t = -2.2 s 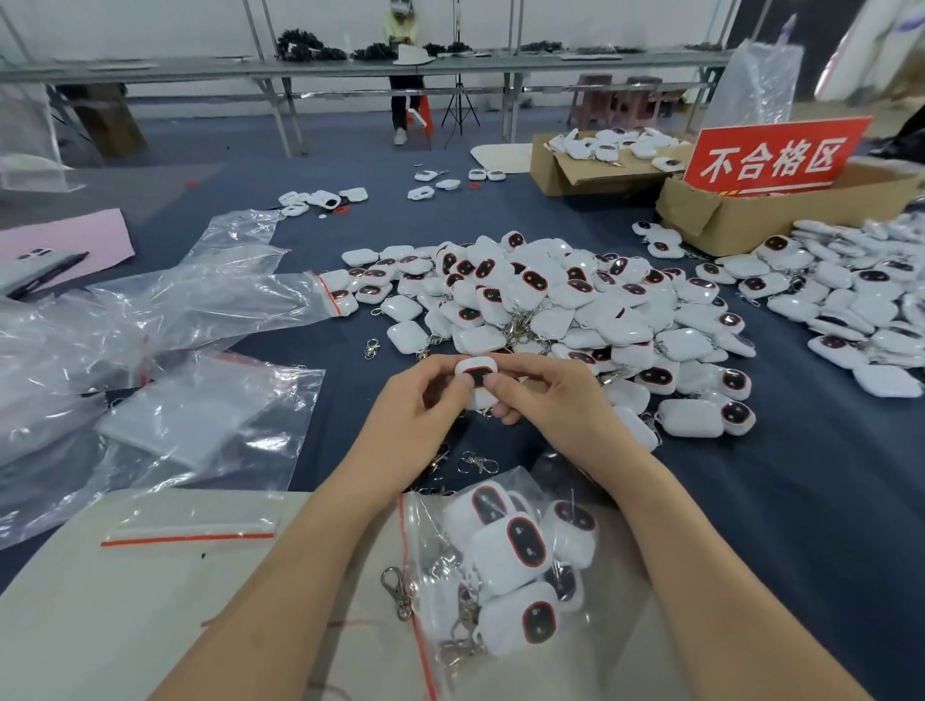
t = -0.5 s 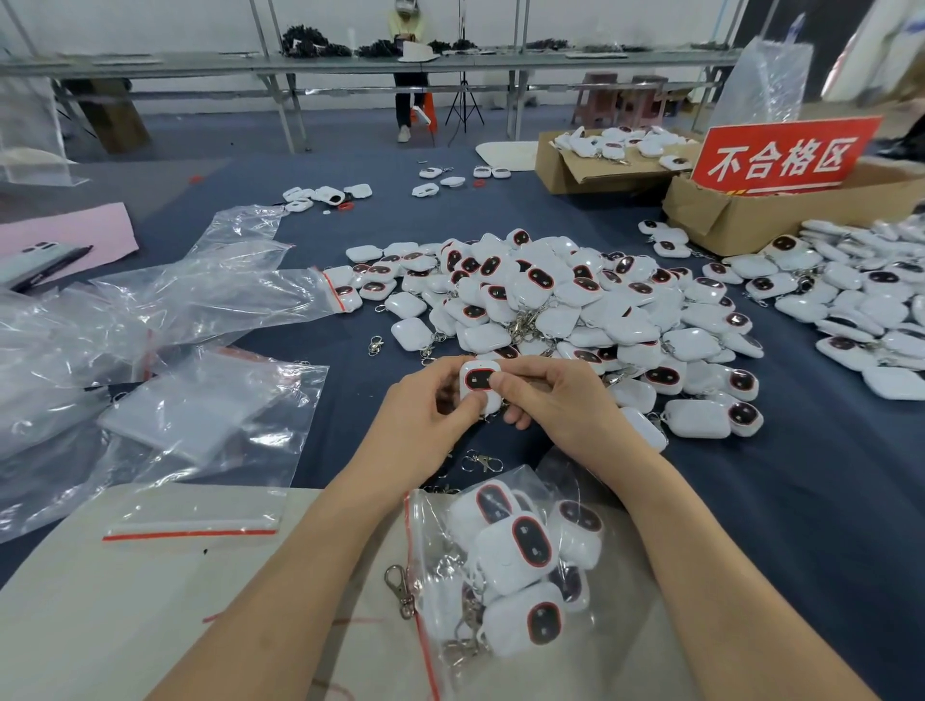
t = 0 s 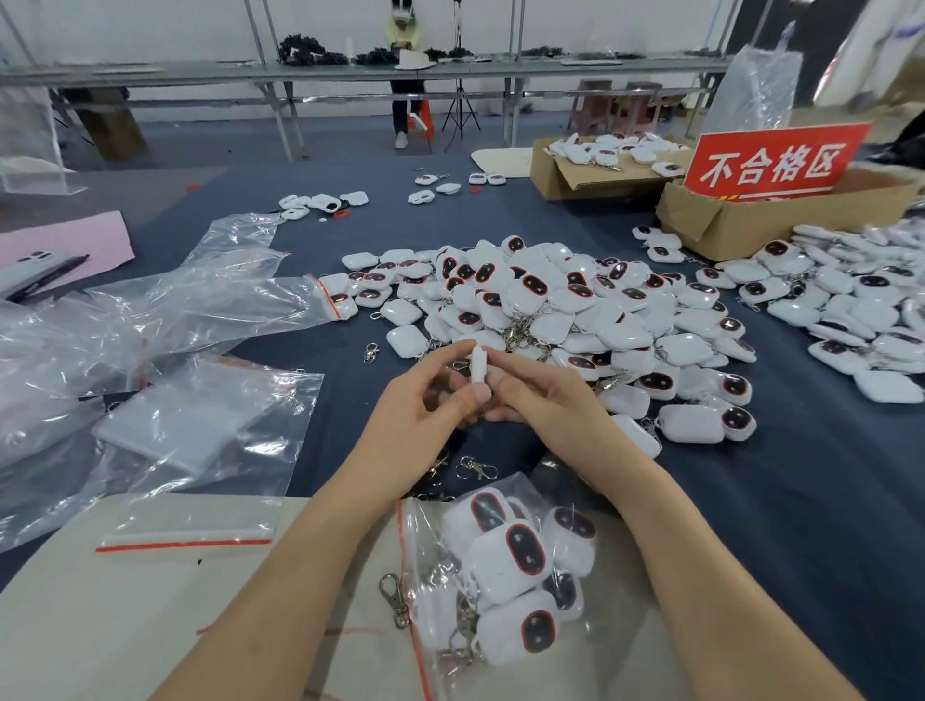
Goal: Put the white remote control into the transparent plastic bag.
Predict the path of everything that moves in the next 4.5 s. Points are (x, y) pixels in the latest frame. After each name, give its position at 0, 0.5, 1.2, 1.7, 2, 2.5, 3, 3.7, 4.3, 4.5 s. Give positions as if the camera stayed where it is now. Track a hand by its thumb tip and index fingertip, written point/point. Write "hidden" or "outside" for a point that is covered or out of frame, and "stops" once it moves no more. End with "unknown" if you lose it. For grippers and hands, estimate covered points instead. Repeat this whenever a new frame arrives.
white keychain remote control: (478, 367) (471, 373) (466, 385) (469, 386) (468, 392) (487, 375) (403, 357) (396, 587) (437, 518) (410, 523)
clear zip bag of remotes: (502, 581) (502, 581) (502, 581) (502, 581) (502, 581) (502, 581) (502, 581) (508, 600) (504, 583) (504, 572)
left hand: (487, 385)/(485, 340) (479, 386)/(468, 341) (461, 378)/(459, 369) (459, 375)/(468, 364) (455, 353)/(467, 367) (488, 378)/(485, 349) (398, 345)/(403, 330) (367, 587)/(374, 569) (394, 530)/(406, 512) (368, 518)/(379, 506)
right hand: (490, 371)/(468, 350) (479, 388)/(470, 335) (467, 387)/(463, 351) (466, 374)/(462, 354) (471, 369)/(461, 362) (490, 376)/(477, 331) (498, 358)/(476, 331) (436, 486)/(410, 526) (450, 435)/(403, 463) (491, 436)/(457, 445)

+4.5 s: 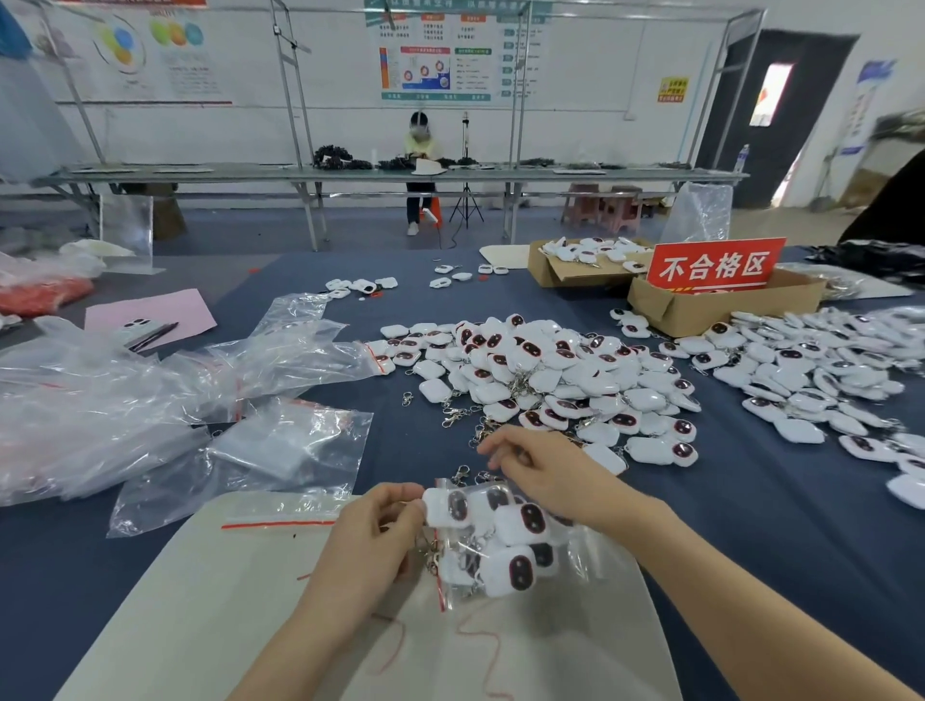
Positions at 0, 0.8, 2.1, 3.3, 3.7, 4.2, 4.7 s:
white keychain remote control: (447, 507) (448, 519) (452, 525) (464, 531) (478, 587) stops
clear zip bag of remotes: (512, 546) (506, 555) (506, 566) (520, 566) (542, 571) stops
left hand: (418, 503)/(425, 495) (422, 513)/(434, 507) (424, 515)/(441, 505) (435, 519)/(442, 520) (465, 546)/(481, 559) (405, 468)/(439, 464) (431, 435)/(459, 437)
right hand: (502, 451)/(478, 456) (518, 513)/(500, 488) (547, 569)/(513, 504) (467, 497)/(458, 497) (469, 490)/(465, 498) (538, 432)/(526, 409) (551, 404)/(558, 392)

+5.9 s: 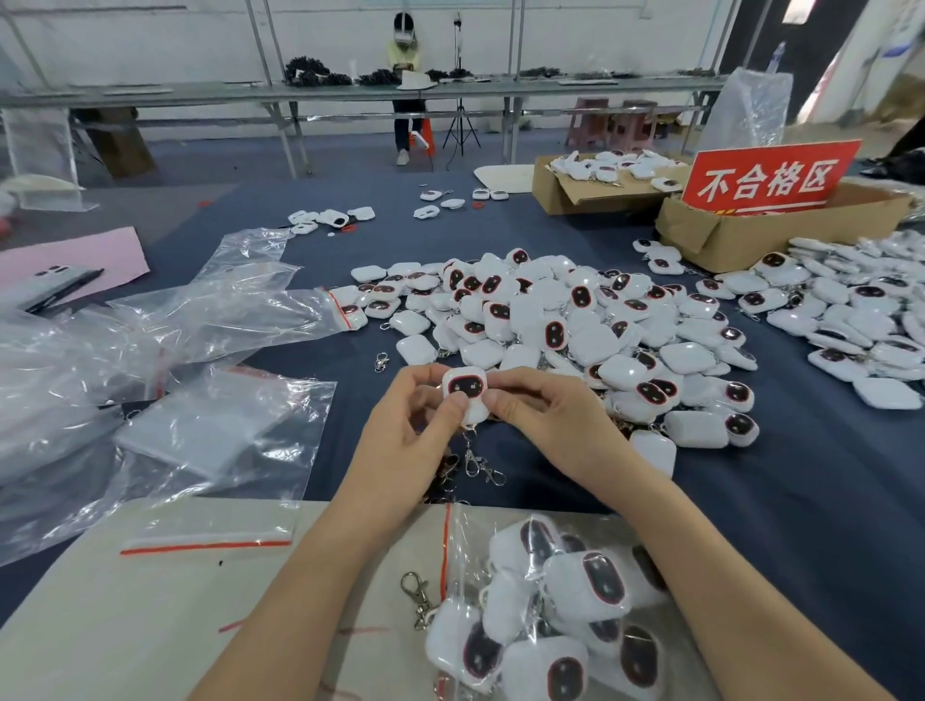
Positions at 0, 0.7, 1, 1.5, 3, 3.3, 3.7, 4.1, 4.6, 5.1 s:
white keychain remote control: (465, 395) (469, 412) (471, 411) (470, 408) (474, 408) (472, 413) (474, 412) (476, 409) (464, 399) (466, 407)
left hand: (464, 389)/(462, 378) (460, 402)/(468, 395) (459, 402)/(468, 394) (469, 420)/(470, 392) (473, 412)/(479, 383) (466, 414)/(466, 403) (463, 400)/(473, 393) (484, 405)/(482, 397) (451, 394)/(458, 368) (461, 412)/(467, 388)
right hand: (483, 393)/(471, 380) (477, 401)/(464, 395) (480, 401)/(472, 398) (483, 400)/(472, 398) (481, 407)/(463, 379) (476, 406)/(463, 389) (478, 403)/(480, 395) (481, 405)/(485, 402) (469, 414)/(466, 362) (477, 410)/(472, 385)

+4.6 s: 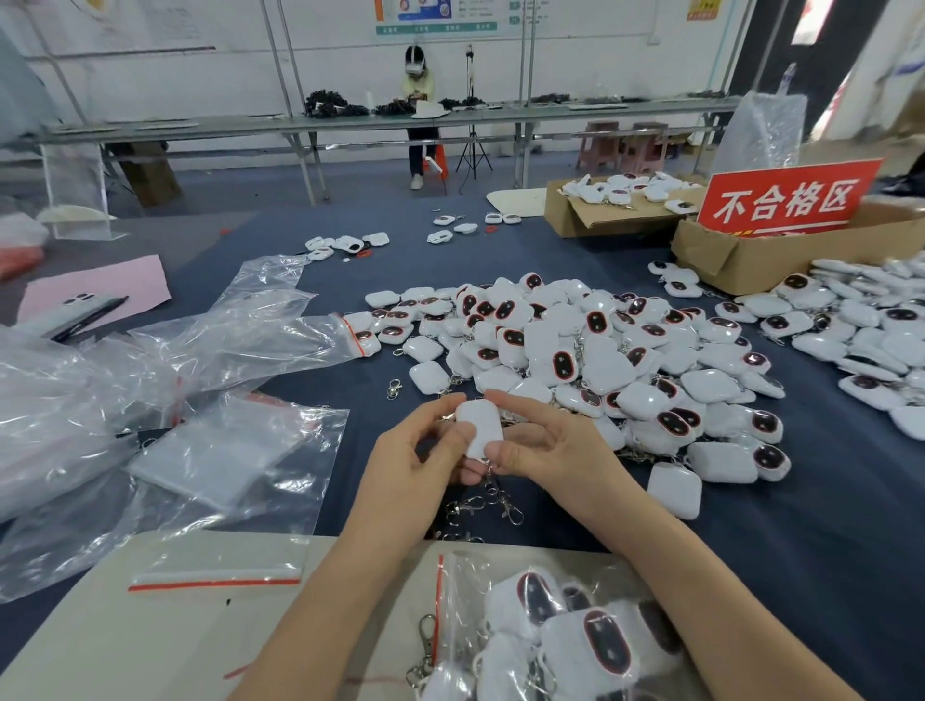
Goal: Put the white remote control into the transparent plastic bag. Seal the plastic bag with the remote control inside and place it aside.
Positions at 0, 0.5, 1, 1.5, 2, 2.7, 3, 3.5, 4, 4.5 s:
white keychain remote control: (478, 429) (480, 438) (481, 447) (491, 429) (482, 433) (488, 444) (480, 431) (380, 475) (494, 630) (498, 624)
clear zip bag of remotes: (556, 639) (556, 639) (556, 639) (556, 639) (556, 639) (556, 639) (556, 639) outside outside outside
left hand: (464, 424)/(471, 398) (475, 442)/(481, 418) (466, 439)/(477, 436) (486, 438)/(495, 394) (504, 452)/(495, 386) (475, 453)/(501, 419) (485, 439)/(486, 417) (374, 490)/(384, 440) (431, 630)/(445, 596) (406, 605)/(412, 530)
right hand: (483, 445)/(480, 391) (491, 441)/(486, 415) (494, 438)/(490, 434) (508, 413)/(491, 402) (494, 445)/(468, 415) (500, 432)/(494, 445) (499, 420)/(488, 431) (474, 529)/(422, 576) (474, 538)/(439, 582) (452, 561)/(454, 554)

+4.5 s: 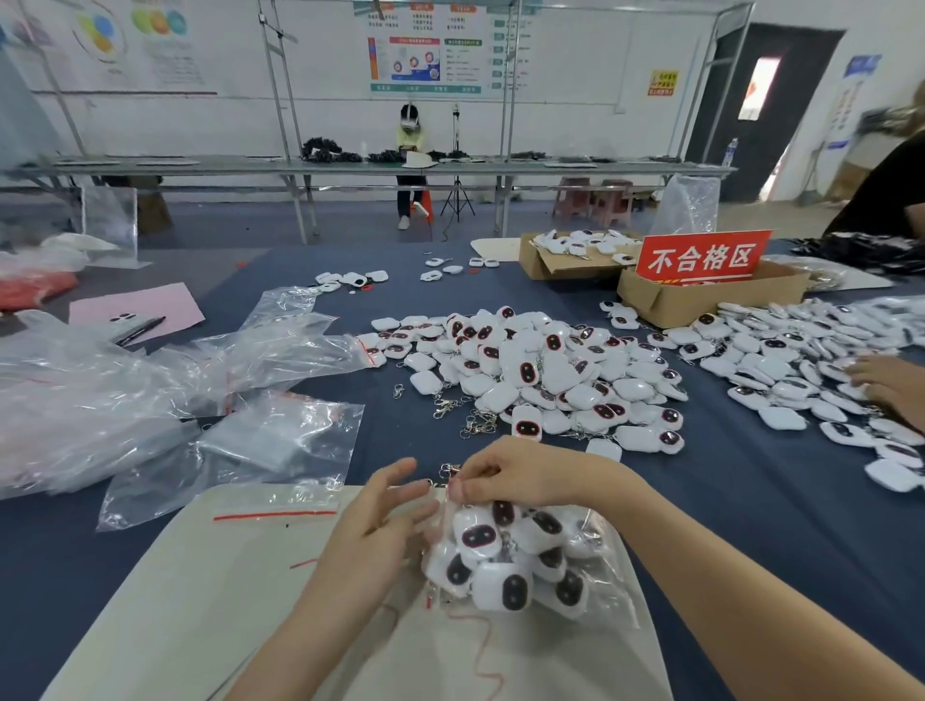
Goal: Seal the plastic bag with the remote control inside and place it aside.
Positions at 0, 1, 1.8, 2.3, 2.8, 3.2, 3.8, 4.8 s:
clear zip bag of remotes: (523, 558) (493, 424) (493, 461) (489, 461) (480, 459) (477, 459) (475, 465) (471, 477)
left hand: (417, 515)/(422, 465) (423, 361)/(449, 350) (409, 391)/(401, 374) (434, 391)/(449, 398) (417, 397)/(427, 398) (416, 396)/(429, 400) (432, 391)/(442, 394) (455, 400)/(470, 404)
right hand: (447, 489)/(447, 493) (544, 350)/(537, 347) (541, 382)/(529, 383) (501, 382)/(486, 390) (498, 380)/(482, 391) (495, 378)/(478, 393) (480, 391)/(463, 400) (463, 399)/(455, 401)

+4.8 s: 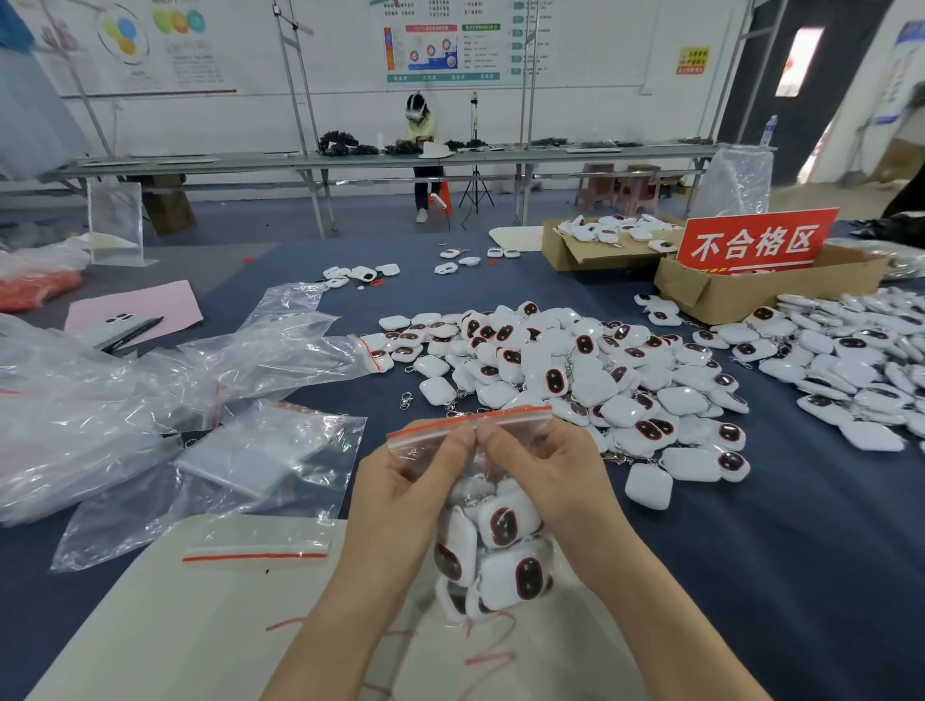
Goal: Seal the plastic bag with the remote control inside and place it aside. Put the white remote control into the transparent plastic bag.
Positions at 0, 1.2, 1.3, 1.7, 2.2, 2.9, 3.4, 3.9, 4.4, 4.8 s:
clear zip bag of remotes: (488, 526) (488, 523) (490, 521) (487, 522) (492, 529) (489, 527) (488, 544) (436, 527) (399, 563) (213, 439)
left hand: (468, 427)/(486, 429) (455, 421)/(468, 447) (454, 424)/(466, 449) (437, 418)/(468, 434) (456, 425)/(482, 441) (429, 416)/(484, 437) (458, 438)/(487, 442) (420, 462)/(440, 470) (397, 437)/(382, 491) (158, 399)/(180, 428)
right hand: (477, 424)/(468, 427) (522, 396)/(495, 417) (524, 398)/(502, 424) (507, 405)/(482, 432) (502, 406)/(484, 429) (532, 405)/(489, 433) (494, 429)/(479, 441) (430, 395)/(391, 419) (430, 418)/(398, 428) (435, 427)/(427, 409)

